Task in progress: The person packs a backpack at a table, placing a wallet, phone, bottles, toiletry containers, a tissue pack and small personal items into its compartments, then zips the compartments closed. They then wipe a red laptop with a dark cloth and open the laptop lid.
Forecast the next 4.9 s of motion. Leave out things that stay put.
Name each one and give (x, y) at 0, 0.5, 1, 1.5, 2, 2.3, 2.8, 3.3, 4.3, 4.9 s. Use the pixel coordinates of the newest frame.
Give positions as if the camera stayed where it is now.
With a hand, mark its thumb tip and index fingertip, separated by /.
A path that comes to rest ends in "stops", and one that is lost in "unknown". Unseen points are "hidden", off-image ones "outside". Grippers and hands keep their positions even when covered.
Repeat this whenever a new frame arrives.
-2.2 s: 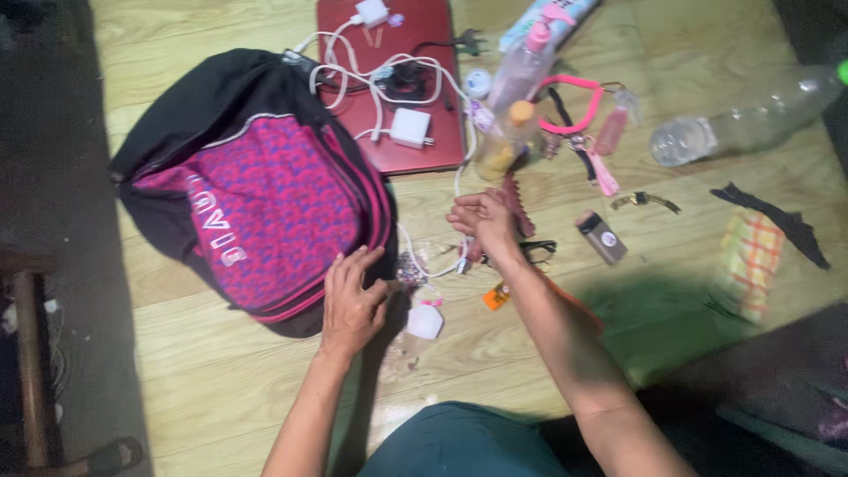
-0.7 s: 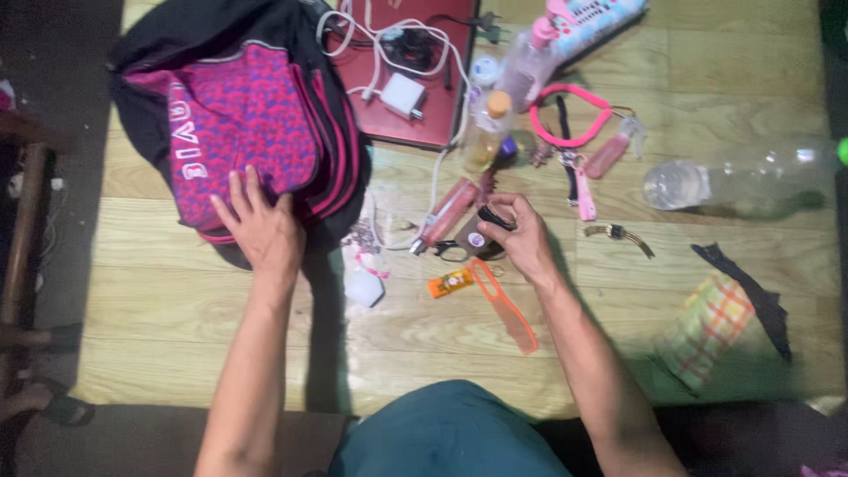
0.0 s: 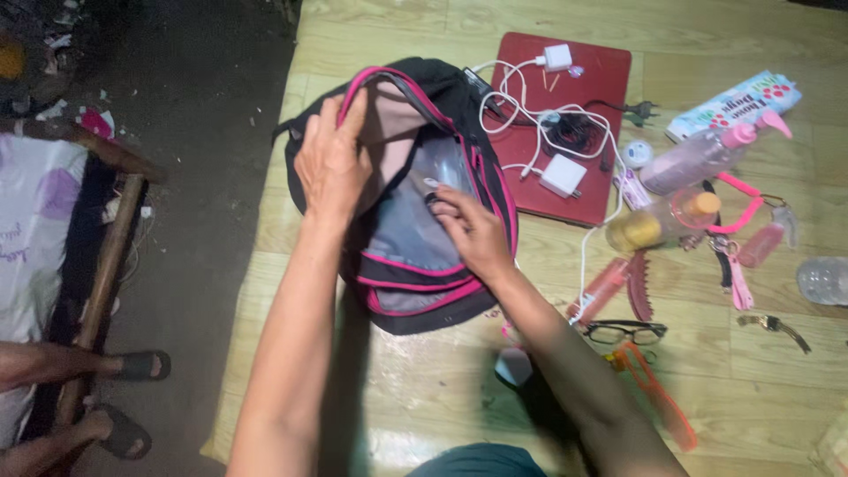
pink and black backpack: (404, 196) (384, 191) (387, 190) (379, 182) (383, 184) (385, 187) (369, 186) (376, 181) (393, 204) (393, 203)
small rectangular cosmetic bottle with black cap: (432, 193) (406, 178) (410, 193) (401, 197) (401, 197) (401, 197) (401, 197) (401, 197) (379, 196) (362, 195)
left hand: (351, 144)/(363, 89) (307, 138)/(315, 80) (384, 214)/(350, 127) (363, 193)/(367, 160) (363, 263)/(349, 251) (338, 255)/(336, 257) (346, 182)/(341, 164) (349, 153)/(338, 128) (369, 175)/(364, 162) (366, 173)/(364, 163)
right hand: (440, 218)/(440, 194) (413, 204)/(408, 190) (418, 215)/(414, 198) (346, 261)/(356, 225) (384, 221)/(385, 235) (408, 233)/(408, 233) (374, 61)/(384, 56) (385, 89)/(377, 68) (390, 228)/(381, 200) (367, 223)/(357, 191)

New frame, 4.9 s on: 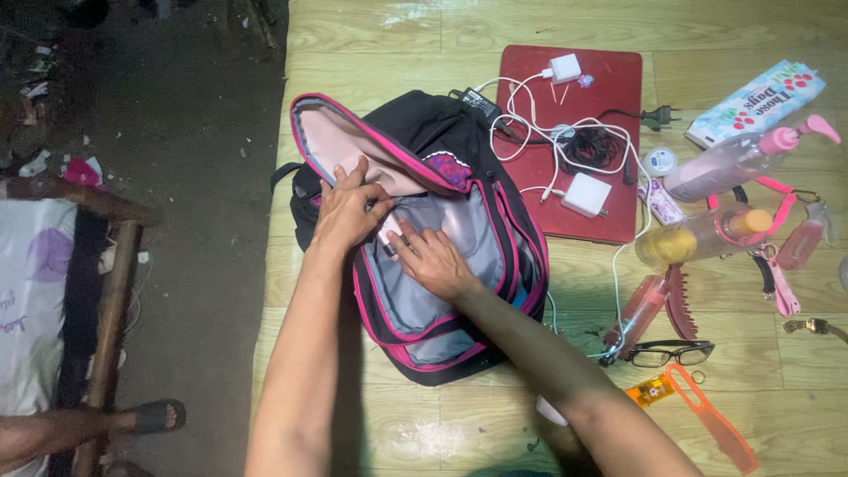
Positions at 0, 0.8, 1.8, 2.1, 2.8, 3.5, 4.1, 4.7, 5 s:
pink and black backpack: (421, 236) (417, 227) (439, 226) (441, 224) (430, 241) (425, 234) (435, 235) (441, 237) (434, 231)
small rectangular cosmetic bottle with black cap: (394, 236) (396, 244) hidden hidden (410, 246) stops
clear bottle with orange cap: (702, 236) (702, 236) (700, 232) (715, 235) (471, 174) (490, 189) stops
pink pump bottle: (735, 162) (735, 162) (735, 162) (735, 162) (735, 162) (735, 162) (722, 157) (510, 201) (440, 178)
left hand: (391, 208)/(387, 197) (392, 214)/(392, 204) (463, 210)/(454, 179) (389, 180)/(389, 110) (376, 131)/(365, 126) (367, 125)/(369, 119) (441, 204)/(436, 113) (404, 129)/(404, 115) (392, 136)/(388, 123)
right hand: (398, 261)/(386, 230) (421, 249)/(400, 218) (686, 224)/(752, 176) (707, 244)/(764, 204) (461, 206)/(494, 194) (522, 199)/(548, 173) (706, 156)/(751, 113) (494, 241)/(526, 214) (426, 194)/(424, 192)

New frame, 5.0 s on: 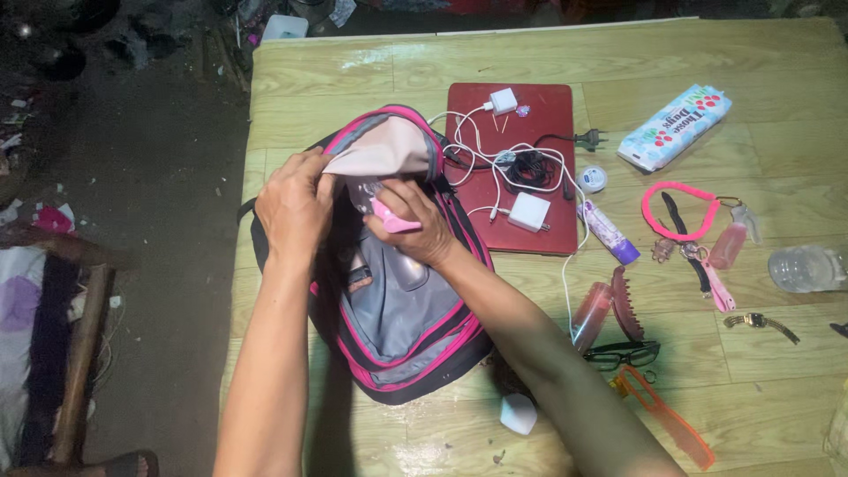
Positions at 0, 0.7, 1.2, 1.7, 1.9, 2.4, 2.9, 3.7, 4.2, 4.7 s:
pink and black backpack: (378, 254) (388, 247) (395, 249) (401, 248) (397, 253) (395, 238) (421, 248) (404, 261) (400, 254) (421, 229)
pink pump bottle: (382, 205) (405, 221) (405, 221) (405, 221) (405, 221) (405, 221) (405, 221) (405, 221) (405, 221) hidden
white tube with purple cap: (608, 233) (608, 233) (603, 221) (400, 238) (362, 230) (377, 239) (377, 239) hidden hidden hidden
slim pink perfume bottle with silver cap: (590, 318) (590, 318) (590, 318) (590, 318) (590, 318) (590, 318) (585, 313) (457, 279) (358, 253) hidden
left hand: (332, 168)/(329, 156) (343, 172)/(339, 161) (349, 203)/(350, 171) (299, 203)/(316, 153) (305, 217)/(319, 167) (354, 250)/(343, 203) (349, 263)/(358, 202) (320, 249)/(341, 196) (327, 261)/(330, 212) (432, 316)/(411, 288)
right hand: (371, 220)/(366, 219) (416, 303)/(405, 281) (604, 250)/(617, 217) (417, 272)/(426, 243) (359, 234)/(374, 217) (503, 274)/(497, 269) (573, 314)/(610, 286) (356, 237)/(360, 236) (352, 294)/(349, 256) (517, 310)/(515, 304)

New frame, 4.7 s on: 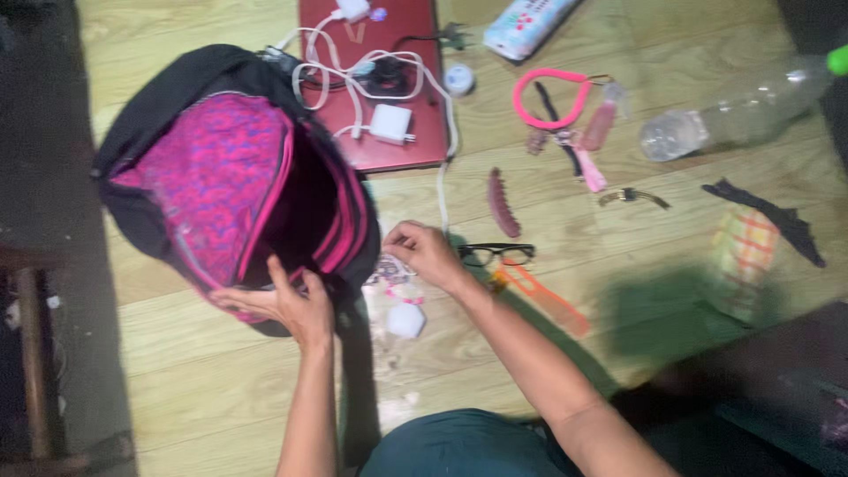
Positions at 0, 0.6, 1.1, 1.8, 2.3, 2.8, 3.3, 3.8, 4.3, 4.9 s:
pink and black backpack: (238, 186) (302, 172) (302, 172) (264, 189) (234, 193) (269, 202) (269, 202) (269, 202) (253, 207) (241, 211)
small round white jar: (458, 80) (458, 80) (491, 102) (335, 200) hidden hidden hidden hidden hidden (312, 196)
small pink trigger spray bottle: (602, 119) (602, 119) (602, 119) (602, 119) (602, 119) (602, 119) (623, 110) (517, 207) (443, 219) (237, 242)
left hand: (307, 272)/(268, 248) (507, 266)/(500, 235) (425, 272)/(412, 240) (240, 222)/(221, 183) (306, 277)/(308, 250) (421, 292)/(425, 266) (490, 297)/(494, 266) (480, 236)/(485, 229) (382, 248)/(369, 243) (134, 191)/(148, 155)
right hand: (386, 249)/(387, 244) (497, 114)/(495, 87) (489, 124)/(489, 102) (339, 219)/(330, 184) (354, 195)/(338, 183) (532, 161)/(526, 145) (596, 140)/(622, 125) (514, 235)/(517, 197) (476, 199)/(467, 192) (278, 276)/(259, 253)

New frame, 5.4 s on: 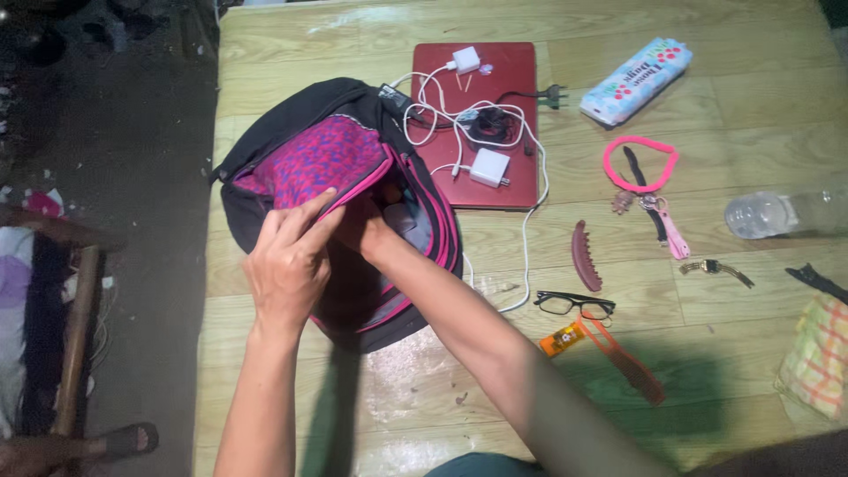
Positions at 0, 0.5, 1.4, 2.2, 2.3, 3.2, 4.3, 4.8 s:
pink and black backpack: (342, 209) (353, 204) (371, 199) (341, 212) (346, 209) (359, 203) (347, 206) (339, 213)
light blue printed tissue pack: (635, 82) (635, 82) (619, 115) hidden hidden hidden hidden hidden
left hand: (312, 236)/(339, 207) (405, 258)/(424, 241) (354, 230)/(361, 196) (331, 268)/(356, 236) (341, 286)/(367, 260) (316, 264)/(313, 248) (253, 212)/(254, 225) (339, 303)/(356, 320)
right hand: (311, 210)/(309, 196) (595, 128)/(598, 122) (642, 146)/(632, 127) (386, 165)/(371, 161) (410, 188)/(405, 189) (261, 236)/(261, 218) (324, 353)/(319, 349) (360, 335)/(359, 331)

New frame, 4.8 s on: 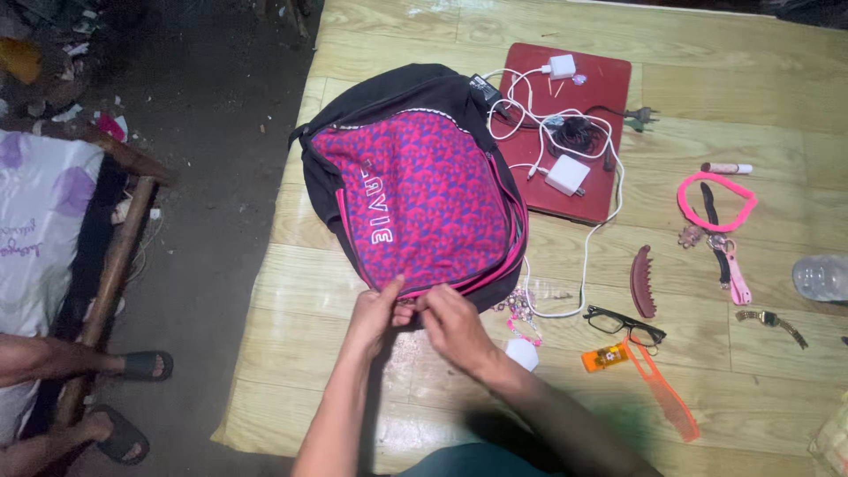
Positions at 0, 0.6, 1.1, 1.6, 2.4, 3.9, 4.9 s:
pink and black backpack: (413, 192) (421, 185) (425, 182) (424, 165) (419, 170) (413, 173) (416, 184)
left hand: (400, 278)/(410, 297) (479, 275)/(458, 244) (453, 259)/(463, 244) (412, 77)/(402, 62) (380, 122)/(395, 90) (376, 271)/(372, 256) (371, 283)/(379, 291)
right hand: (425, 311)/(426, 307) (514, 240)/(513, 235) (489, 132)/(487, 133) (481, 155)/(483, 94) (499, 232)/(519, 180) (378, 219)/(367, 216) (386, 297)/(381, 290)

